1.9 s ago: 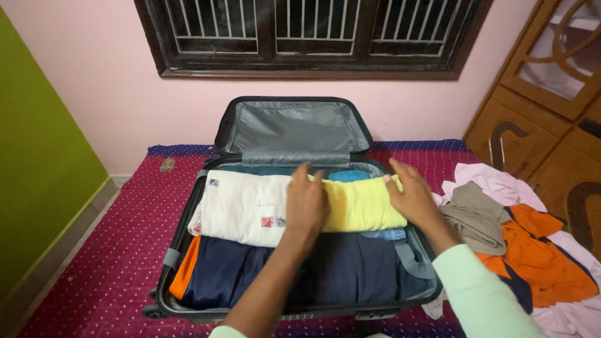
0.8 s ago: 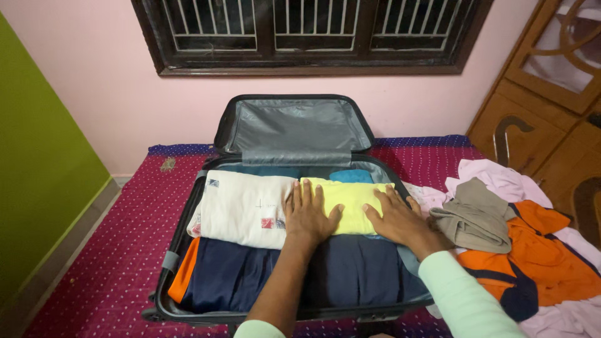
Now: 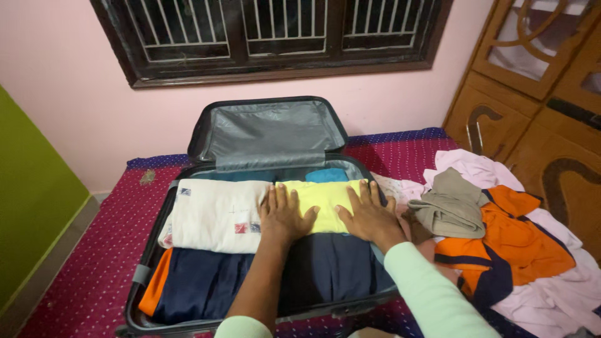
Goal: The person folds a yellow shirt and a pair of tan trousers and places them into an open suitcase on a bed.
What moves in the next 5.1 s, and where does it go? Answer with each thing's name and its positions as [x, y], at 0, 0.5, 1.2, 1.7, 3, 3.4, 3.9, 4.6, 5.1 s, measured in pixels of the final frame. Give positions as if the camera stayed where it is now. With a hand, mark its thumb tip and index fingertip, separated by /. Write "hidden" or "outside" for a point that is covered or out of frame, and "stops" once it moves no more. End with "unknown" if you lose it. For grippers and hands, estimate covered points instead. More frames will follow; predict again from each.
yellow shirt: [325, 205] [326, 204] [326, 206] [324, 203] [325, 172] [303, 180] [304, 176] [315, 175] [314, 175]
left hand: [317, 208]/[291, 188] [319, 210]/[295, 188] [305, 208]/[294, 188] [308, 214]/[301, 200] [274, 154]/[288, 157] [273, 177]/[270, 165] [274, 175]/[271, 165] [286, 176]/[281, 163] [301, 176]/[292, 173]
right hand: [339, 208]/[351, 187] [342, 208]/[355, 185] [353, 205]/[356, 186] [353, 231]/[343, 196] [350, 148]/[343, 143] [335, 190]/[323, 177] [339, 169]/[327, 158] [345, 188]/[337, 175] [332, 175]/[332, 166]

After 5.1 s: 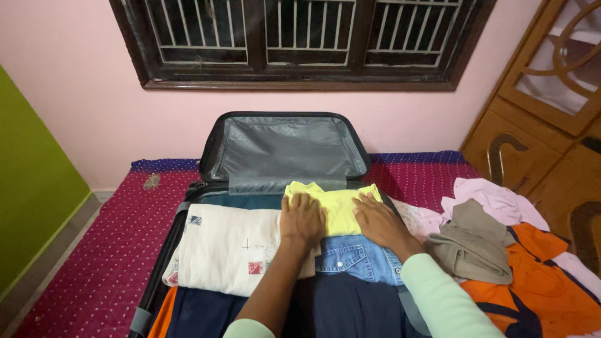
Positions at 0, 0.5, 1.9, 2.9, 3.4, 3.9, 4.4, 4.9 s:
tan trousers: [472, 242] [472, 242] [472, 242] [472, 242] [483, 243] [477, 245] [492, 268] [596, 272]
left hand: [323, 210]/[313, 204] [326, 212]/[313, 210] [181, 328]/[159, 293] outside outside outside outside outside/[558, 286]
right hand: [356, 211]/[356, 199] [349, 216]/[353, 202] [409, 279]/[405, 263] [484, 302]/[483, 288] [461, 274]/[476, 239] [482, 264]/[480, 255] [518, 276]/[509, 260] outside

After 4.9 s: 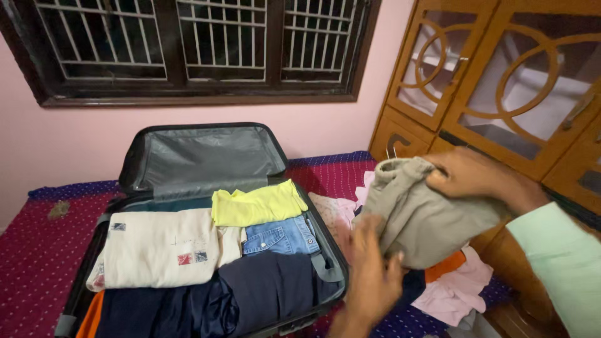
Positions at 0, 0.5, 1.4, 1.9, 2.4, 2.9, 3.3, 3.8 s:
tan trousers: [427, 214] [404, 215] [405, 134] [367, 76] [251, 72] [264, 210] [252, 239] [250, 239]
left hand: [403, 256]/[375, 214] [375, 158]/[374, 146] [342, 222]/[340, 208] [252, 51]/[242, 29] outside [150, 242]/[170, 225] [151, 271]/[163, 257] [232, 164]/[228, 140]
right hand: [428, 178]/[412, 168] [405, 142]/[393, 121] unknown

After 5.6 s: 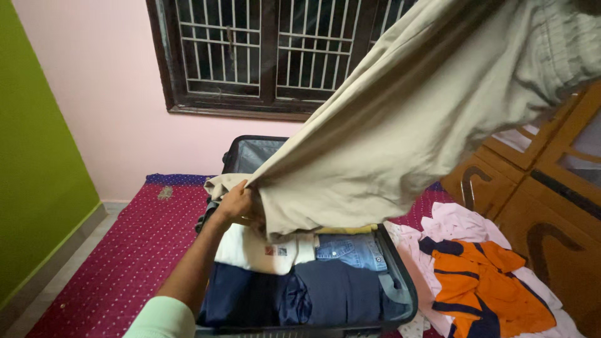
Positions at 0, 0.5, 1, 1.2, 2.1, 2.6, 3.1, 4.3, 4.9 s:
tan trousers: [385, 146] [344, 179] [336, 162] [332, 133] [339, 157] [315, 203] [311, 210] [312, 227] [310, 226]
left hand: [249, 191]/[253, 186] [260, 189]/[255, 190] [291, 126]/[290, 118] [293, 115]/[297, 105] [334, 148]/[332, 119] [311, 208]/[318, 194] [293, 243]/[298, 232] [278, 292]/[278, 272] [278, 255]/[270, 264]

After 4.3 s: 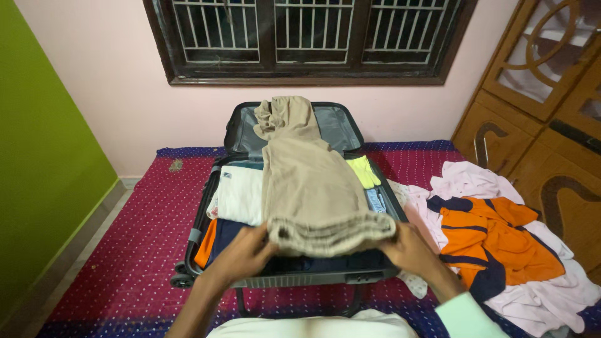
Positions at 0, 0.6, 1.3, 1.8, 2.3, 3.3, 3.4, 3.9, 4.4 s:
tan trousers: [310, 183] [311, 185] [309, 183] [306, 182] [307, 191] [314, 200] stops
left hand: [279, 241]/[279, 225] [281, 212]/[275, 222] [282, 214]/[274, 226] [291, 234]/[269, 196] [267, 270]/[289, 228] [270, 262]/[288, 236] [272, 256]/[285, 236] [270, 212]/[269, 222] [276, 207]/[268, 223]
right hand: [375, 240]/[366, 226] [360, 201]/[371, 197] [317, 251]/[313, 210] [339, 237]/[318, 207] [347, 251]/[322, 223] [388, 274]/[367, 235] [389, 272]/[366, 237] [387, 210]/[395, 217] [372, 200]/[376, 198]

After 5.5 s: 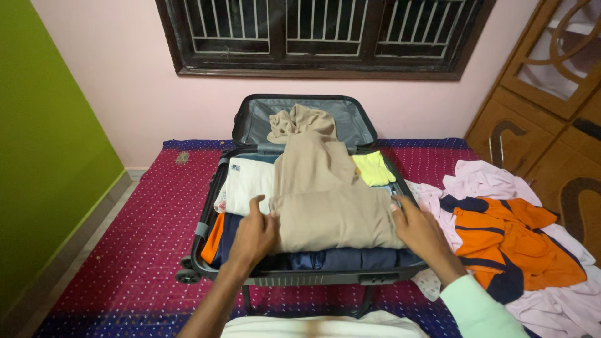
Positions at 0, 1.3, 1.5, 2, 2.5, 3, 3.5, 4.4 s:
tan trousers: [327, 202] [326, 219] [326, 219] [332, 202] [329, 196] [326, 194] [323, 195] [330, 204]
left hand: [274, 213]/[262, 197] [274, 269]/[288, 246] [284, 279]/[289, 244] [283, 218]/[279, 220] [282, 196]/[278, 210] [275, 192]/[277, 209] [278, 195]/[277, 211] [281, 162]/[275, 165]
right hand: [395, 208]/[398, 197] [399, 273]/[378, 233] [398, 265]/[376, 228] [392, 192]/[401, 172] [381, 193]/[398, 189] [396, 190]/[400, 189] [355, 216]/[368, 179] [352, 246]/[334, 236]

